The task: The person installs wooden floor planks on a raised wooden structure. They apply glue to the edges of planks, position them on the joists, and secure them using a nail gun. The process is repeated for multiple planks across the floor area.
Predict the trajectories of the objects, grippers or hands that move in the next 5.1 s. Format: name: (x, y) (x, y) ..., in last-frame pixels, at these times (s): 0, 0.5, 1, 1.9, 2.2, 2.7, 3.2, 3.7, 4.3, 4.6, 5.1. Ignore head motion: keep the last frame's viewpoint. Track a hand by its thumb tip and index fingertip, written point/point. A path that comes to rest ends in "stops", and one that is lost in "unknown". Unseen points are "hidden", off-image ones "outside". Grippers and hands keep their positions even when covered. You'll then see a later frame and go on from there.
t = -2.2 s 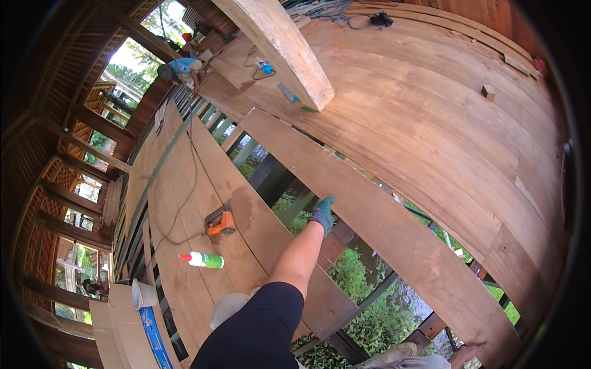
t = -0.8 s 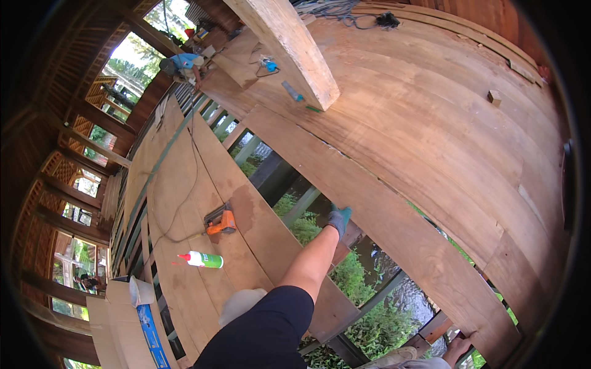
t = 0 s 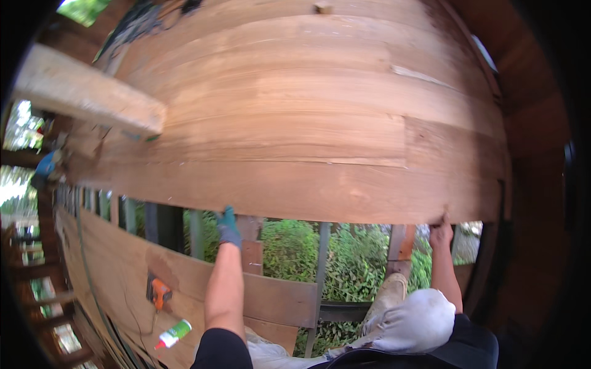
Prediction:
long wooden floor plank: (272, 190) (291, 189) (271, 185) (219, 176) (207, 176) (207, 176) (237, 190) (246, 188) (257, 188) (267, 187) (279, 190)
left hand: (228, 207)/(215, 205) (223, 206)/(222, 202) (232, 209)/(226, 208) (158, 230)/(149, 236) (161, 231)/(153, 236) (155, 233)/(150, 237) (152, 207)/(160, 195) (150, 194)/(161, 196) (145, 192)/(156, 194) (148, 193)/(157, 197) (155, 204)/(162, 211)
right hand: (447, 212)/(442, 209) (441, 211)/(439, 210) (429, 218)/(428, 223) (254, 215)/(256, 177) (255, 190)/(264, 167) (210, 107)/(220, 91) (201, 113)/(214, 97) (194, 114)/(210, 99) (204, 111)/(216, 95) (201, 112)/(216, 97) (206, 111)/(217, 96)

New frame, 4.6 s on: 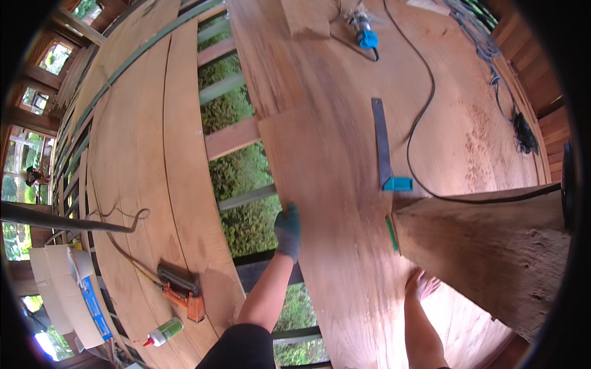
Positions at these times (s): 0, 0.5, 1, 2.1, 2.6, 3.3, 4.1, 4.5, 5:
long wooden floor plank: (344, 300) (341, 297) (341, 297) (341, 280) (344, 283) (343, 292) (359, 338) stops
left hand: (293, 204)/(292, 214) (289, 244)/(283, 250) (279, 202)/(272, 192) (342, 363)/(340, 356) (342, 363)/(342, 357) (343, 367)/(343, 363) outside outside (106, 353)/(112, 351)
right hand: (420, 264)/(434, 269) (421, 266)/(436, 269) outside outside outside outside outside outside unknown

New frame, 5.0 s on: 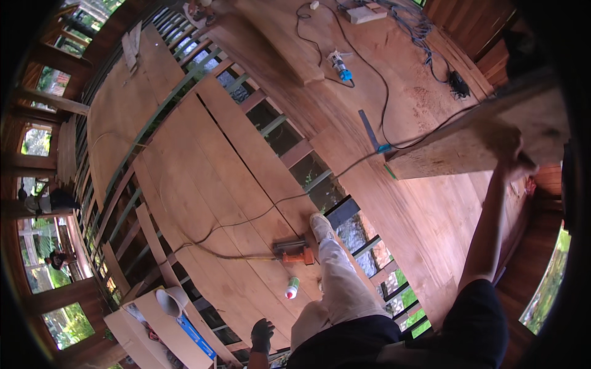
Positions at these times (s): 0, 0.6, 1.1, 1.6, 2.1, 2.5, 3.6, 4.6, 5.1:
long wooden floor plank: (406, 244) (406, 244) (406, 244) (391, 235) (399, 241) stops
left hand: (266, 322)/(267, 320) (211, 268)/(211, 269) (289, 161)/(295, 151) (327, 166)/(341, 155) (322, 165)/(339, 154) (327, 169)/(346, 158) (293, 158)/(295, 152) (211, 130)/(207, 131) (241, 180)/(241, 178)
right hand: (518, 136)/(531, 155) (521, 190)/(530, 199) (355, 211)/(348, 208) (347, 200)/(349, 193) (343, 196)/(338, 196) (362, 221)/(357, 222) (286, 246)/(282, 248) (205, 277)/(202, 279) (256, 276)/(255, 277)

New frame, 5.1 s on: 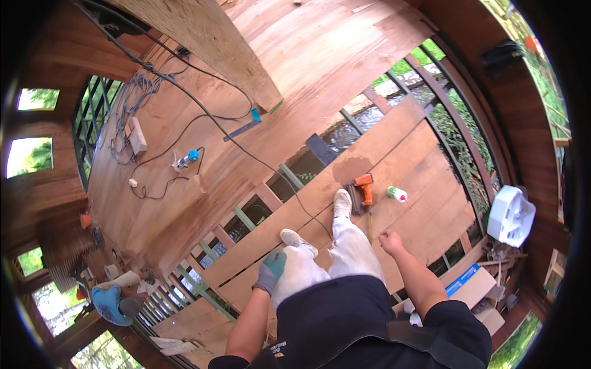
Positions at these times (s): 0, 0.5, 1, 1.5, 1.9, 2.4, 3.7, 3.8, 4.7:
green and white glue bottle with red nozzle: (397, 194) (397, 194) (397, 194) (397, 194) (400, 196) (317, 209) (235, 165) stops
left hand: (282, 254)/(281, 254) (278, 235)/(276, 234) (294, 191)/(292, 189) (284, 187)/(281, 182) (244, 170)/(242, 170) (228, 182)/(218, 187) unknown
right hand: (379, 236)/(382, 237) (367, 207)/(372, 206) (375, 194)/(381, 191) (383, 194)/(386, 187) (404, 204)/(409, 197) (312, 209)/(314, 192) (245, 164)/(247, 156) stops

